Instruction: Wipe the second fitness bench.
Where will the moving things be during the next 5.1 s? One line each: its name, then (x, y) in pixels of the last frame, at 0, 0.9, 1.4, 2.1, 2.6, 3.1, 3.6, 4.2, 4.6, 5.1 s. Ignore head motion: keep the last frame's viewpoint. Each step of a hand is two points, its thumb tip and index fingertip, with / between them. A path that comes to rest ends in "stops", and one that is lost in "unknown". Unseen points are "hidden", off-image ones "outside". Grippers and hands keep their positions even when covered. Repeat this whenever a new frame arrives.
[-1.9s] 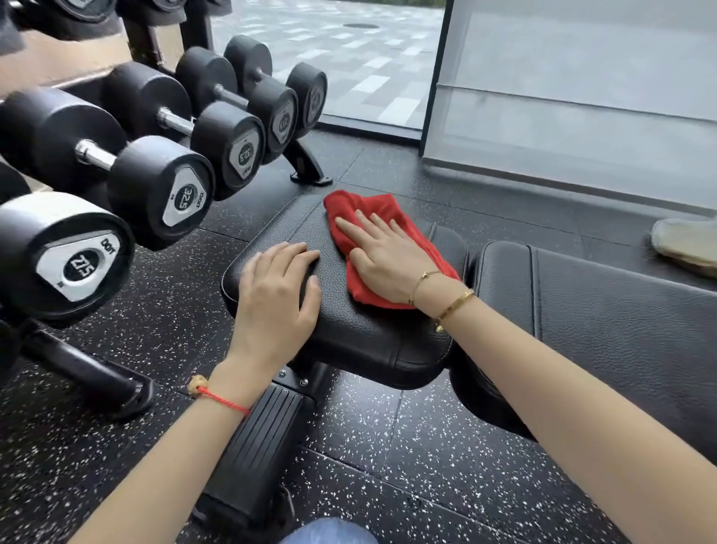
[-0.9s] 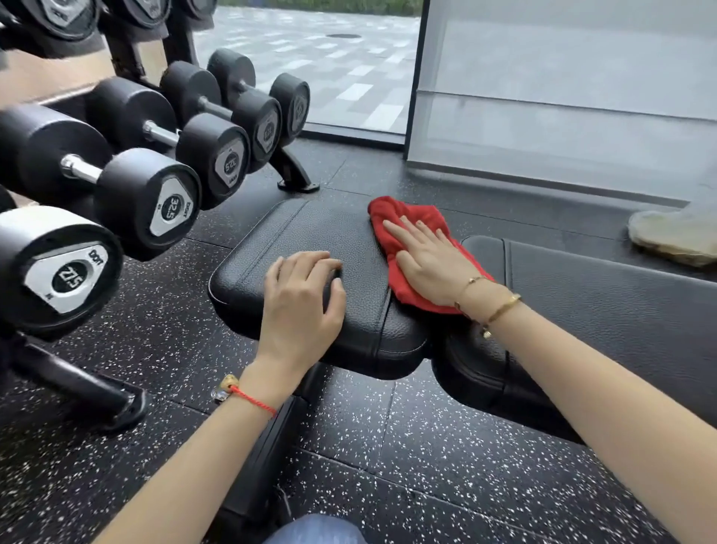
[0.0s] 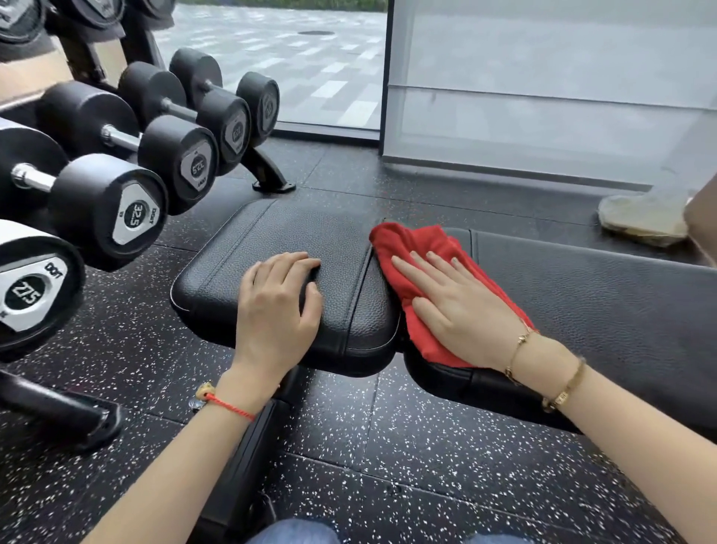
red towel: (446, 292) (368, 249) (330, 240) (305, 227) (371, 259) (402, 281) (436, 273) (459, 265) (528, 285) (552, 320)
left hand: (310, 285)/(313, 264) (288, 289)/(287, 261) (226, 291)/(224, 269) (168, 280)/(177, 256) (259, 279)/(261, 255) (331, 277)/(329, 257) (363, 285)/(358, 266) (381, 291)/(380, 272) (383, 291)/(380, 273) (442, 295)/(440, 275)
right hand: (415, 296)/(396, 253) (338, 249)/(321, 220) (305, 241)/(283, 216) (270, 227)/(262, 202) (344, 260)/(332, 226) (375, 290)/(353, 248) (406, 278)/(396, 237) (426, 266)/(417, 232) (501, 285)/(488, 243) (522, 322)/(505, 273)

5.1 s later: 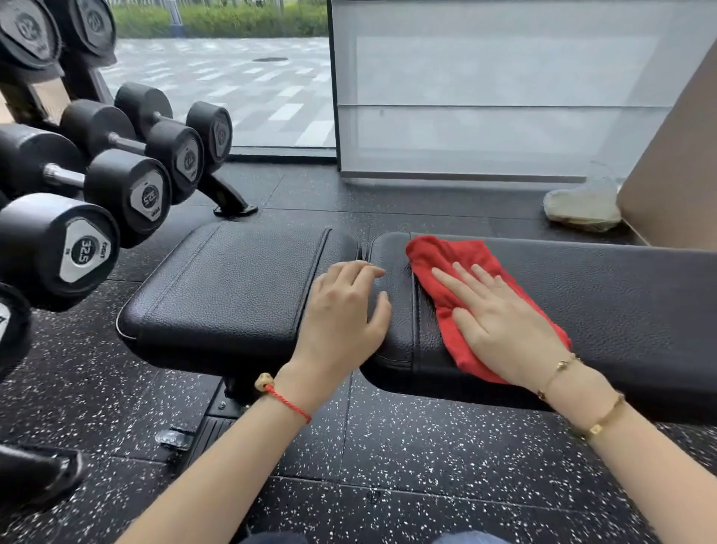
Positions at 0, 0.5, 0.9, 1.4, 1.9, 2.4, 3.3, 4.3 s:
red towel: (482, 305) (479, 277) (504, 305) (549, 272) (628, 289) (632, 326) (676, 293) (648, 326)
left hand: (381, 294)/(379, 276) (412, 302)/(410, 281) (437, 302)/(430, 281) (462, 305)/(455, 290) (463, 309)/(455, 289) (463, 312)/(455, 289) (463, 313)/(455, 290) (533, 309)/(521, 288)
right hand: (456, 310)/(437, 267) (448, 276)/(438, 241) (476, 302)/(459, 261) (499, 273)/(500, 238) (586, 285)/(579, 249) (591, 329)/(579, 283) (636, 282)/(627, 253) (612, 326)/(591, 282)

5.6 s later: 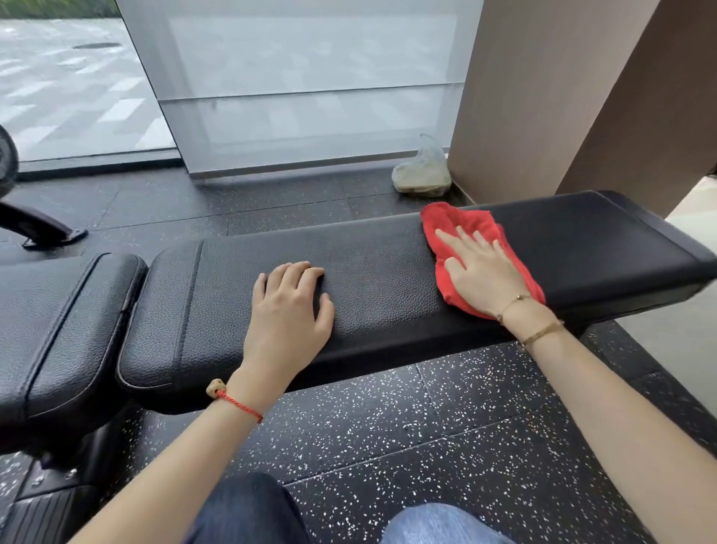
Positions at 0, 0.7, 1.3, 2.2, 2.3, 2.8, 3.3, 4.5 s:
red towel: (477, 259) (469, 276) (438, 259) (302, 279) (316, 285) (413, 244) (312, 292) (276, 301)
left hand: (321, 297)/(316, 274) (323, 297)/(316, 276) (324, 298)/(317, 277) (221, 306)/(224, 290) (221, 306)/(224, 290) (224, 308)/(225, 291) (221, 309)/(223, 291) (215, 304)/(219, 279)
right hand: (451, 257)/(439, 229) (449, 279)/(431, 246) (408, 258)/(399, 229) (272, 289)/(253, 255) (292, 295)/(270, 259) (380, 240)/(376, 215) (297, 279)/(311, 235) (270, 279)/(281, 254)

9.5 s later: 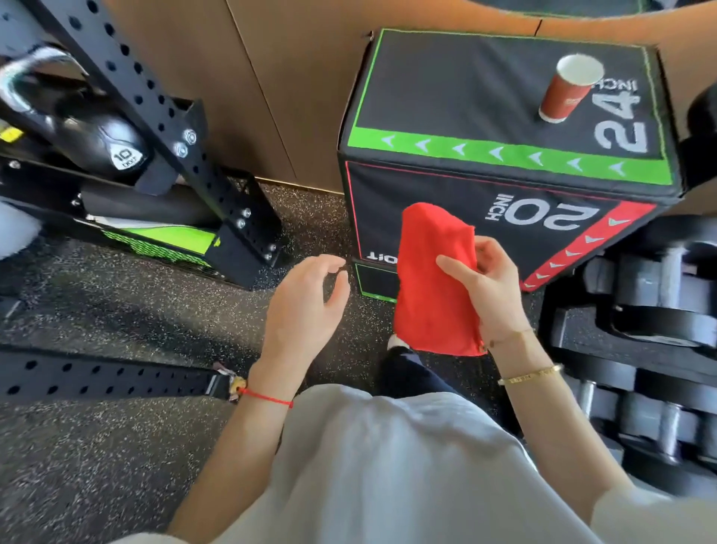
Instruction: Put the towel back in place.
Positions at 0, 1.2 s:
red towel: (438, 280) (419, 106)
left hand: (342, 272)/(343, 260) (371, 92)/(373, 90)
right hand: (438, 258)/(453, 246) (435, 100)/(444, 85)

